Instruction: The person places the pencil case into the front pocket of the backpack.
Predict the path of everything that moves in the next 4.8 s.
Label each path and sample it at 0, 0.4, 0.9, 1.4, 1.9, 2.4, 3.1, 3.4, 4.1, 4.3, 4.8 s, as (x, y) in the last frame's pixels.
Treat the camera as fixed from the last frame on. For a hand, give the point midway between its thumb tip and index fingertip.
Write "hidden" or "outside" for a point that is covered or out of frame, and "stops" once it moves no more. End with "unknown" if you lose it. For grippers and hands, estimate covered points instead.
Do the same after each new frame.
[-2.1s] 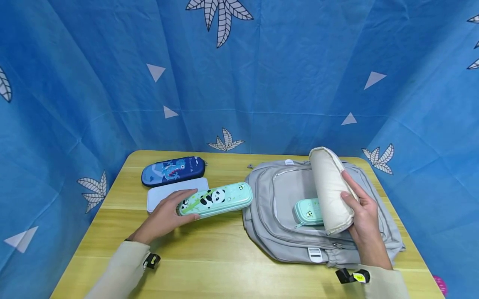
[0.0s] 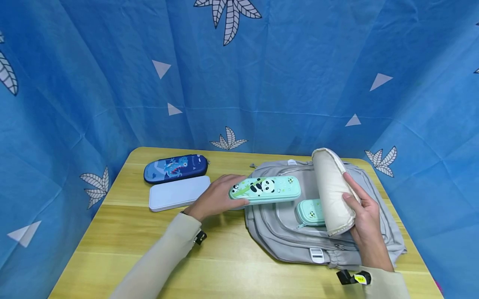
mint green panda pencil case: (265, 189) (272, 188) (287, 187) (294, 187) (299, 187) (299, 187) (296, 189) (295, 189) (300, 188) stops
left hand: (250, 188) (258, 186) (271, 185) (278, 185) (286, 184) (285, 185) (278, 187) (273, 188) (276, 187) (279, 187) (285, 186)

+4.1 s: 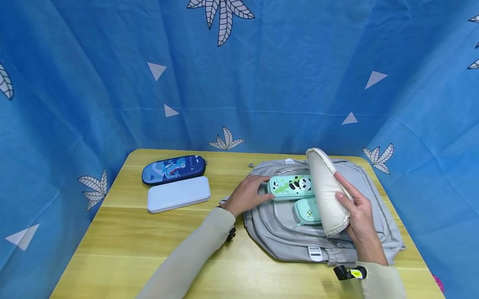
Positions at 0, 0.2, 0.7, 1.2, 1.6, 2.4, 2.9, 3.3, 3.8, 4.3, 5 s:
mint green panda pencil case: (297, 187) (298, 186) (298, 186) (296, 186) (295, 187) (295, 187) (296, 188) (297, 188) (294, 188) (287, 189) (287, 189)
gray backpack with cream-lined pocket flap: (322, 211) (322, 211) (321, 211) (319, 213) (318, 214) (318, 214) (318, 214) (317, 214) (316, 215) (309, 215) (309, 214)
left hand: (274, 186) (276, 186) (283, 185) (287, 185) (288, 185) (290, 186) (293, 186) (296, 187) (294, 186) (284, 186) (258, 186)
right hand: (336, 181) (334, 182) (331, 184) (326, 189) (324, 191) (326, 190) (326, 190) (324, 191) (321, 190) (316, 188) (320, 187)

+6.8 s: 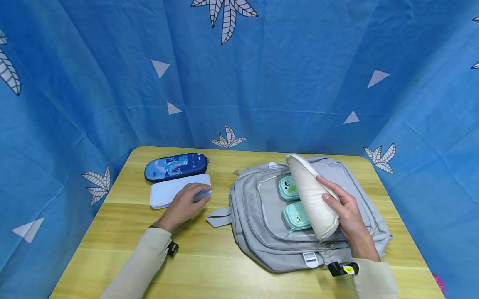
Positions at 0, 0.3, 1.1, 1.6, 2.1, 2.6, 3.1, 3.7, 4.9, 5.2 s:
pale blue-white pencil case: (180, 190) (180, 190) (180, 190) (180, 190) (180, 190) (182, 189) (187, 190) (191, 190) (198, 191) (197, 191)
left hand: (214, 192) (208, 192) (194, 192) (189, 192) (184, 190) (182, 192) (181, 195) (183, 194) (190, 196) (189, 195)

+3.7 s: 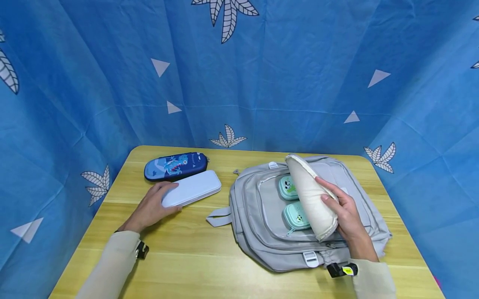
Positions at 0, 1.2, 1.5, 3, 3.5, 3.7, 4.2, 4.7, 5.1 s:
pale blue-white pencil case: (191, 189) (198, 191) (197, 190) (242, 192) (256, 202) (262, 204) (268, 205) (276, 206) (282, 206)
left hand: (183, 194) (190, 195) (189, 195) (230, 196) (244, 204) (248, 205) (254, 206) (262, 208) (268, 209)

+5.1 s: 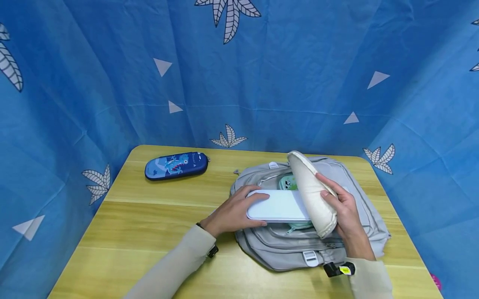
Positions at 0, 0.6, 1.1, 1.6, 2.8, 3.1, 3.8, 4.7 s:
pale blue-white pencil case: (282, 205) (290, 205) (291, 206) (290, 207) (292, 208) (293, 207) stops
left hand: (269, 208) (281, 209) (281, 211) (272, 210) (267, 206) (274, 206) (284, 205) (289, 205)

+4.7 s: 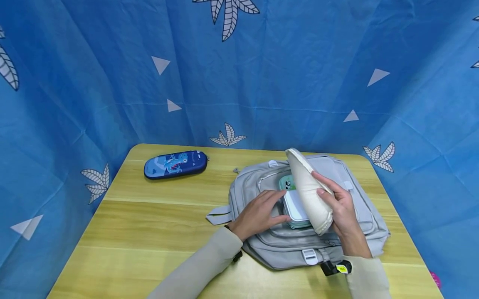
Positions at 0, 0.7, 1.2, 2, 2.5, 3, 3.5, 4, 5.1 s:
left hand: (289, 204) (291, 204) (290, 204) (257, 192) (237, 185) (229, 183) (219, 177) (209, 173) (188, 169)

